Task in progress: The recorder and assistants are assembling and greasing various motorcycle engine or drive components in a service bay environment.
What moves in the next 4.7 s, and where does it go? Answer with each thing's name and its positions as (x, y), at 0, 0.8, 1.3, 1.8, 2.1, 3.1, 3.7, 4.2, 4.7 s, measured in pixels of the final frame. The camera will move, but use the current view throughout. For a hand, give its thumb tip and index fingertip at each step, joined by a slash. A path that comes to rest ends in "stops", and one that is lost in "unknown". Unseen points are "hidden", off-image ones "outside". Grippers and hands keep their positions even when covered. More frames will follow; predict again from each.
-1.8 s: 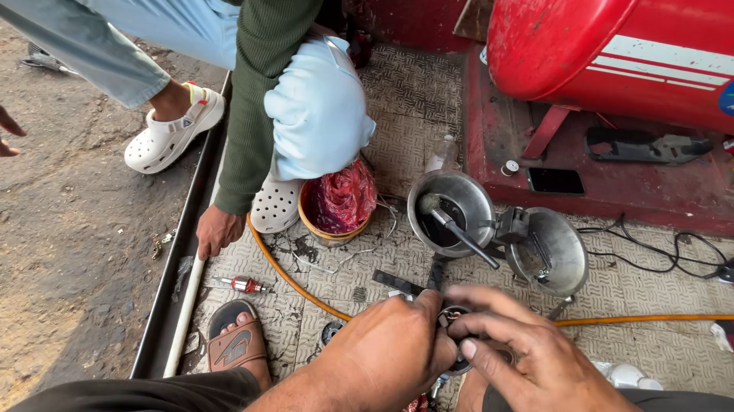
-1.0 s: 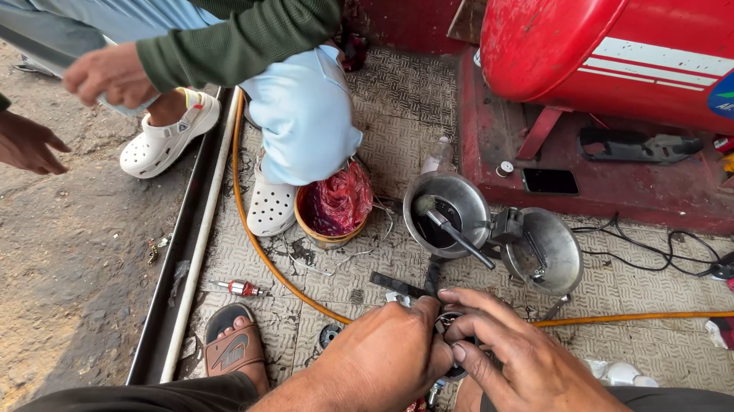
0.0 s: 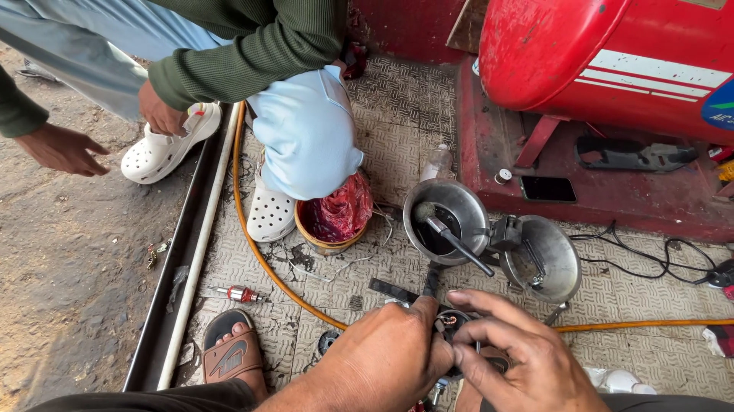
round metal motor brush housing: (452, 340) (459, 330) (458, 322) (462, 319) (465, 314) (450, 329) (450, 331) stops
left hand: (440, 349)/(421, 325) (449, 344)/(425, 320) (442, 329)/(419, 310) (456, 337)/(424, 304) (452, 326)/(427, 305) (439, 334)/(417, 311) (438, 333)/(414, 307) (446, 344)/(420, 318) (444, 348)/(420, 298)
right hand: (460, 358)/(462, 347) (463, 354)/(457, 331) (471, 350)/(466, 321) (468, 353)/(464, 341) (477, 342)/(470, 336) (464, 347)/(470, 330) (479, 352)/(480, 336) (466, 358)/(465, 341) (459, 355)/(464, 341)

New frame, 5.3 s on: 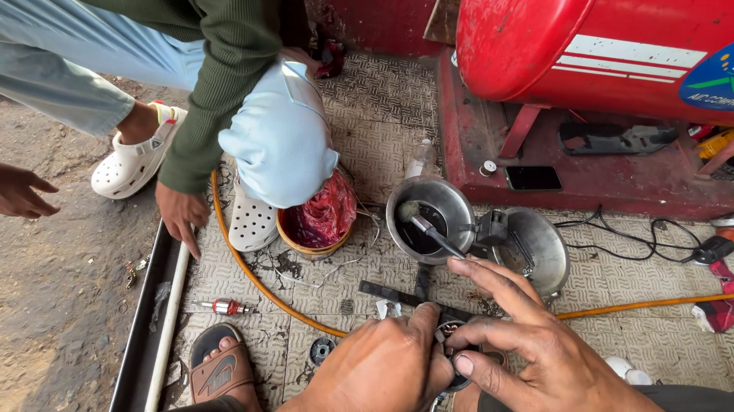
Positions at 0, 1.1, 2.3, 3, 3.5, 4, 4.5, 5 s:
round metal motor brush housing: (454, 351) (445, 354) (451, 347) (455, 339) stops
left hand: (440, 360)/(419, 334) (428, 363)/(411, 332) (430, 364)/(418, 306) (433, 356)/(424, 295) (441, 358)/(426, 297) (443, 353)/(425, 295) (448, 359)/(430, 292) (447, 363)/(433, 296)
right hand: (462, 364)/(456, 346) (482, 390)/(457, 359) (470, 375)/(460, 356) (470, 366)/(473, 344) (486, 368)/(471, 350) (472, 365)/(466, 338) (466, 367)/(465, 333) (475, 369)/(463, 345)

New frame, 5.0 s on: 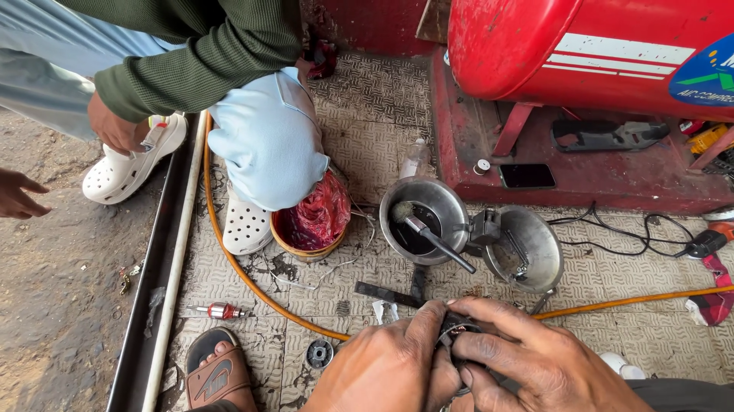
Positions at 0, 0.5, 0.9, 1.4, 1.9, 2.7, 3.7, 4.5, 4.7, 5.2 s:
round metal motor brush housing: (455, 347) (454, 343) (454, 339) (458, 336) (452, 330) (461, 350) (457, 348) (454, 321) (461, 323) (463, 322)
left hand: (448, 370)/(433, 301) (442, 362)/(430, 297) (445, 361)/(426, 294) (442, 355)/(422, 289) (440, 352)/(421, 288) (446, 360)/(438, 307) (442, 355)/(427, 318) (437, 338)/(418, 277) (439, 333)/(418, 269) (430, 339)/(420, 278)
right hand: (476, 375)/(463, 350) (466, 377)/(466, 336) (468, 373)/(465, 337) (463, 363)/(463, 332) (467, 357)/(471, 328) (495, 369)/(467, 351) (484, 361)/(472, 343) (460, 350)/(458, 312) (462, 344)/(458, 319) (464, 346)/(460, 341)

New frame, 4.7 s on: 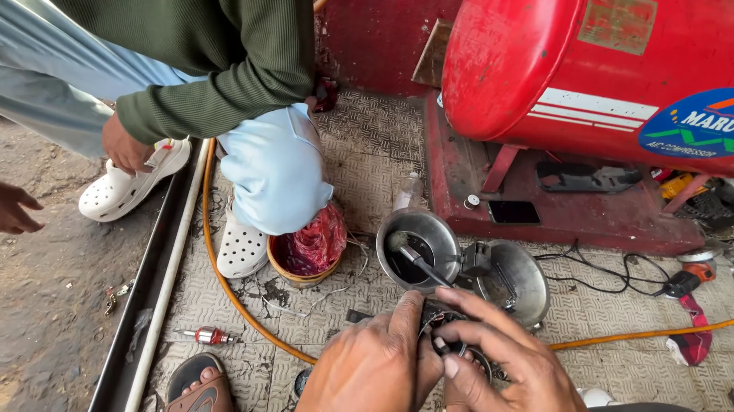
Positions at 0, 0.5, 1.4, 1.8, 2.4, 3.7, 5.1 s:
round metal motor brush housing: (451, 342) (452, 342) (442, 341) (444, 343) (444, 348) (445, 367) (441, 377)
left hand: (430, 351)/(412, 289) (422, 357)/(413, 299) (426, 352)/(409, 302) (428, 359)/(411, 307) (431, 360)/(419, 307) (430, 370)/(418, 345) (430, 380)/(412, 342)
right hand: (452, 363)/(448, 339) (453, 367)/(449, 362) (446, 362)/(444, 344) (456, 366)/(451, 341) (456, 371)/(455, 351) (466, 407)/(467, 372) (456, 389)/(449, 374)

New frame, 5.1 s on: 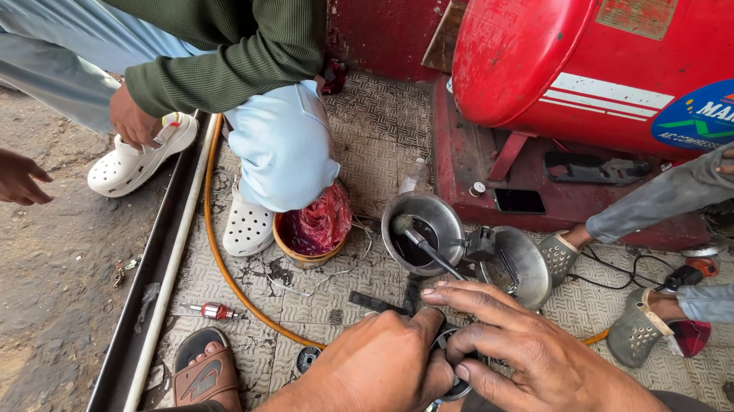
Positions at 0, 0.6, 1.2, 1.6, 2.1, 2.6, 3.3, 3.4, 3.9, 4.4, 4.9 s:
round metal motor brush housing: (450, 362) (451, 341) (450, 341) (451, 362) (440, 404) outside (454, 407) (453, 406) outside (445, 406) (449, 405)
left hand: (438, 364)/(421, 327) (438, 347)/(419, 306) (434, 346)/(422, 322) (437, 370)/(431, 342) (422, 411)/(419, 393) outside/(408, 398) outside/(422, 382) outside/(422, 387) outside/(416, 394) (424, 408)/(413, 364) (426, 403)/(413, 359)
right hand: (464, 374)/(457, 360) (475, 361)/(466, 342) (468, 380)/(470, 355) (473, 383)/(461, 364) outside/(457, 411) outside outside/(462, 393) outside/(468, 385) outside/(459, 392) (448, 405)/(450, 379) (454, 399)/(454, 374)

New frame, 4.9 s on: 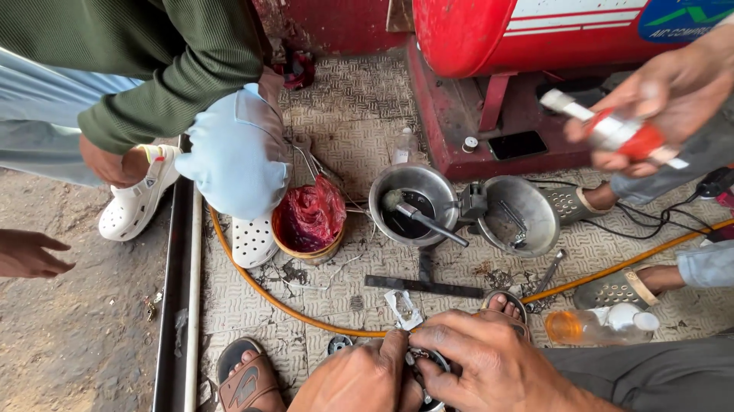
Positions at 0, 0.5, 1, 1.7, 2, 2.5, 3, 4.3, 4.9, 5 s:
round metal motor brush housing: (425, 377) (424, 381) (417, 354) (415, 346) (411, 348) (402, 341) (400, 352) (425, 351) (419, 346) (421, 345)
left hand: (405, 380)/(390, 339) (408, 387)/(393, 355) (411, 373)/(392, 316) (408, 366)/(388, 312) (403, 361)/(382, 331) (389, 353)/(375, 343) (387, 357)/(375, 346) (411, 355)/(406, 328) (410, 358)/(401, 331) (412, 356)/(400, 335)
right hand: (426, 371)/(420, 346) (423, 372)/(421, 344) (435, 378)/(425, 348) (431, 385)/(441, 366) (434, 371)/(425, 346) (432, 368)/(424, 361) (425, 365)/(415, 353) (450, 364)/(433, 343) (428, 357)/(428, 343) (431, 357)/(429, 345)

